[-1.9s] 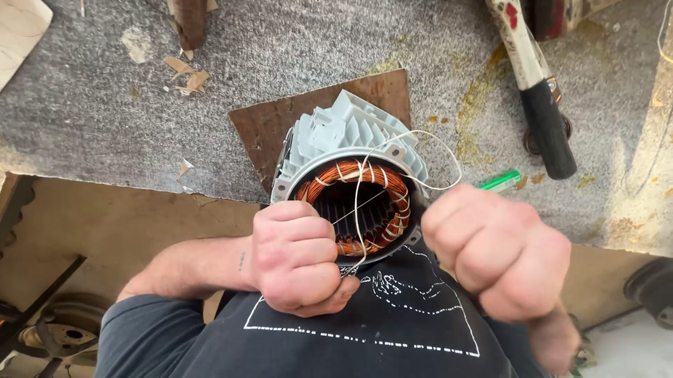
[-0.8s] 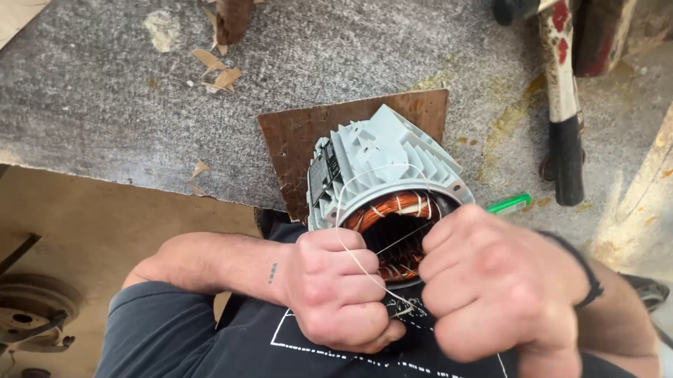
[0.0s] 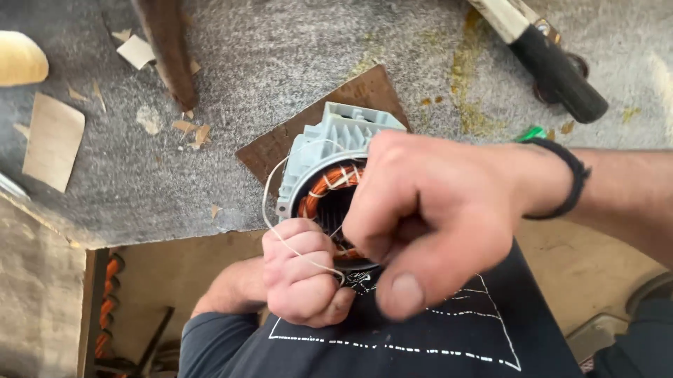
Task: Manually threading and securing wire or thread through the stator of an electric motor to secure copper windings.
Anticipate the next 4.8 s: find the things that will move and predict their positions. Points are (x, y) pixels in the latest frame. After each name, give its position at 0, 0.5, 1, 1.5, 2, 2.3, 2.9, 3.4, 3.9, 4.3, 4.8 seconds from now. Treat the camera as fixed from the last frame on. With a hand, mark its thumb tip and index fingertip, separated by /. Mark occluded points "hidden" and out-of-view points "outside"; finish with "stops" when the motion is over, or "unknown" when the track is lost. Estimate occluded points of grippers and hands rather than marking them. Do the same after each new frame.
motor stator with copper windings: (336, 178) (349, 167) (332, 172) (356, 229) (353, 223) (331, 206) (334, 207) (326, 201) (306, 208) (331, 205) (292, 125)
white lacing thread: (267, 200) (282, 193) (269, 211) (296, 194) (285, 208) (262, 219) (252, 227) (259, 233) (245, 227) (246, 219) (177, 85)
left hand: (351, 281)/(319, 282) (353, 276)/(329, 276) (323, 220)/(303, 229) (342, 278)/(313, 283) (338, 297)/(309, 300) (336, 292)/(303, 293) (336, 305)/(300, 303) (335, 295)/(312, 285) (325, 264)/(296, 256) (307, 232)/(289, 229) (244, 151)/(251, 149)
right hand: (391, 329)/(418, 262) (370, 369)/(381, 301) (413, 373)/(413, 322) (379, 287)/(398, 291) (461, 221)/(423, 235) (487, 336)/(424, 266) (416, 294)/(420, 253) (345, 335)/(371, 300) (333, 297)/(350, 271) (456, 270)/(441, 237) outside

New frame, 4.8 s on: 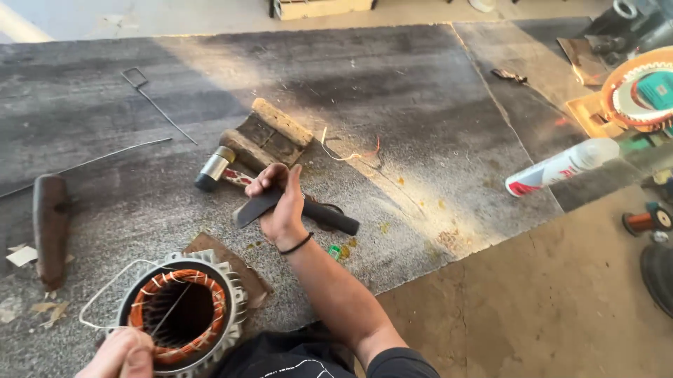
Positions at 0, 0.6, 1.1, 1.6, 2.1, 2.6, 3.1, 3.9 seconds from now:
motor stator with copper windings: (184, 313) (170, 310) (193, 351) outside outside outside outside (182, 368)
white lacing thread: (95, 305) (111, 273) (144, 247) (104, 252) (99, 293) (82, 288) (105, 267) (150, 269)
flat dark rectangular strip: (258, 207) (276, 235) stops
left hand: (144, 349)/(150, 343) (168, 306)/(160, 334) (178, 277)/(184, 295) (103, 279)/(131, 271) (190, 319)/(174, 320) (169, 315)/(152, 324) (167, 309)/(152, 319) (151, 303)/(137, 315)
right hand: (298, 164)/(270, 179) (196, 310)/(183, 293) (192, 310)/(200, 298) (185, 288)/(190, 290) (169, 293)/(182, 290) (184, 344)/(169, 335) (197, 347)/(201, 338) outside

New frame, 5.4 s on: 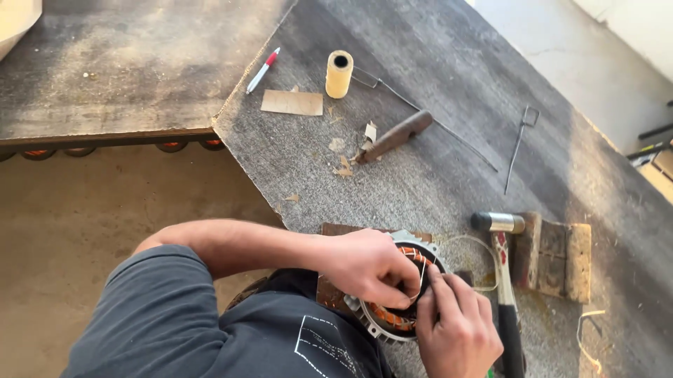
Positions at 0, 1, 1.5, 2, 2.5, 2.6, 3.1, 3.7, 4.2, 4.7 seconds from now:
motor stator with copper windings: (397, 289) (403, 261) (398, 261) (400, 260) (408, 254) (412, 254) (411, 265) (413, 265) (418, 266) (419, 264)
white lacing thread: (473, 244) (426, 308) (442, 320) (426, 312) (454, 300) (456, 301) (434, 293) (425, 283) (439, 293) (438, 288)
left hand: (399, 304)/(398, 293) (380, 352)/(428, 361) (396, 350)/(437, 338) (379, 340)/(395, 350) (402, 299)/(428, 313) (407, 299)/(429, 314) (401, 283)/(408, 297) (402, 279)/(398, 282) (408, 286)/(406, 296) (407, 287)/(405, 294)
right hand: (434, 283)/(435, 266) (430, 290)/(436, 262) (429, 277)/(434, 250) (418, 284)/(425, 262) (393, 284)/(400, 268) (398, 275)/(410, 268) (403, 282)/(413, 284) (404, 275)/(417, 288) (410, 276)/(423, 290) (410, 275)/(422, 290)

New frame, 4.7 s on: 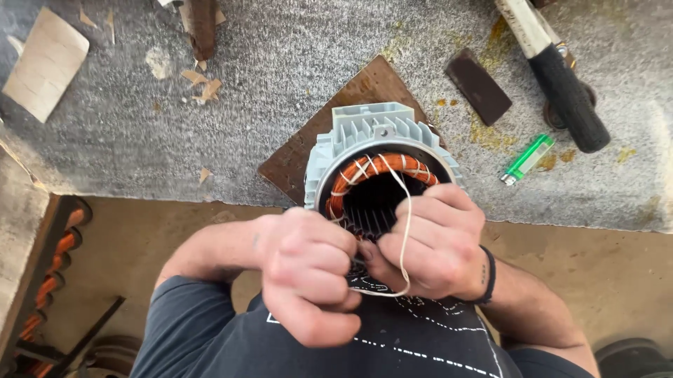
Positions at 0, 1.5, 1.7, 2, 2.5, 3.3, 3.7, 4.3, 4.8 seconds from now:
motor stator with copper windings: (381, 178) (367, 254) (357, 261) (362, 263) (363, 279) (367, 274) (357, 285) (336, 296) (338, 284)
white lacing thread: (405, 242) (363, 141) (349, 137) (349, 150) (345, 133) (332, 126) (342, 146) (310, 159) (360, 290)
left hand: (359, 298)/(357, 322) (372, 187)/(351, 181) (374, 176)/(352, 166) (368, 181)/(347, 170) (369, 187)/(355, 175) (353, 173)/(347, 164) (344, 175)/(338, 169) (334, 185)/(324, 178) (336, 179)/(320, 177)
right hand: (367, 240)/(391, 247) (380, 238)/(362, 226) (369, 222)/(356, 218) (370, 225)/(364, 227) (377, 243)/(367, 246) (363, 235)/(361, 225) (354, 257)/(345, 251) (336, 282)/(343, 259) (364, 350)/(379, 337)

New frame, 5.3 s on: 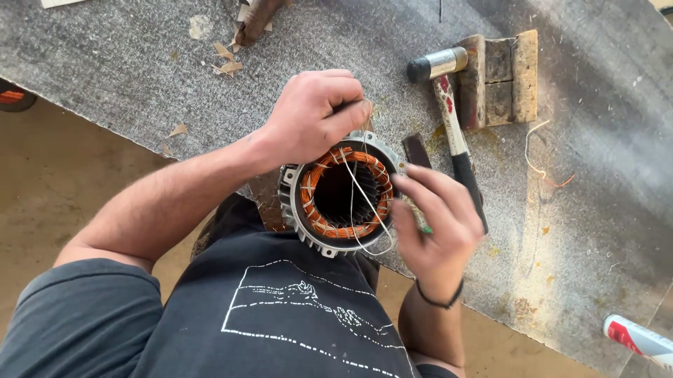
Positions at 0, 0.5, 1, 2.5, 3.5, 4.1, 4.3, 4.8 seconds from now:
motor stator with copper windings: (340, 194) (332, 196) (348, 166) (352, 184) (363, 175) (369, 166) (370, 164) (368, 179)
white lacing thread: (368, 208) (373, 200) (382, 193) (364, 219) (404, 218) (366, 206) (326, 200) (328, 181)
left hand: (368, 111)/(348, 112) (362, 118)/(352, 118) (347, 241)/(347, 217) (321, 285)/(346, 288) (361, 225)/(363, 207) (366, 214)/(372, 197) (351, 189)/(348, 190) (346, 185)/(333, 196)
right hand: (390, 200)/(400, 181) (367, 192)/(364, 157) (374, 180)/(369, 147) (351, 258)/(363, 253) (346, 241)/(367, 259) (344, 256)/(363, 248) (385, 187)/(393, 171) (443, 138)/(458, 127)

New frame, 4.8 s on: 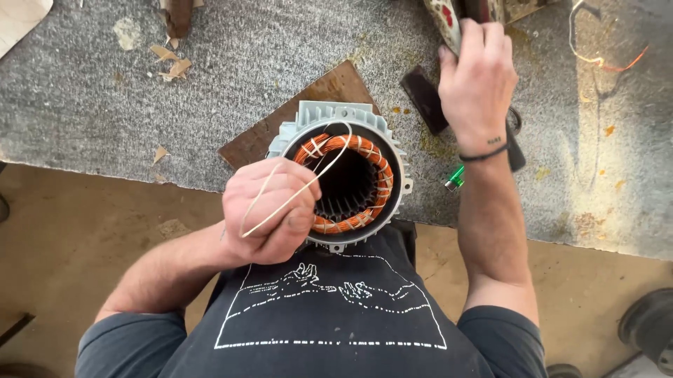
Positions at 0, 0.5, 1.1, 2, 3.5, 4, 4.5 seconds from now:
motor stator with copper windings: (339, 176) (307, 179) (307, 179) (311, 172) (300, 172) (332, 162) (342, 158)
white lacing thread: (289, 200) (299, 189) (294, 190) (288, 178) (288, 186) (292, 198) (305, 212)
soft-faced mallet with black grip: (463, 53) (468, 201) (543, 212) (484, 195) (510, 193) (457, 92) (459, 81)
left hand: (310, 198)/(303, 212) (302, 202)/(286, 215) (298, 198)/(284, 211) (290, 189)/(288, 200) (281, 204)/(256, 210) (295, 219)/(271, 218) (310, 224)/(287, 219)
right hand: (449, 52)/(467, 30) (478, 203)/(483, 191) (527, 197)/(522, 175) (503, 200)/(508, 186) (504, 185)/(501, 183) (463, 105)/(478, 79) (381, 183)/(393, 113)

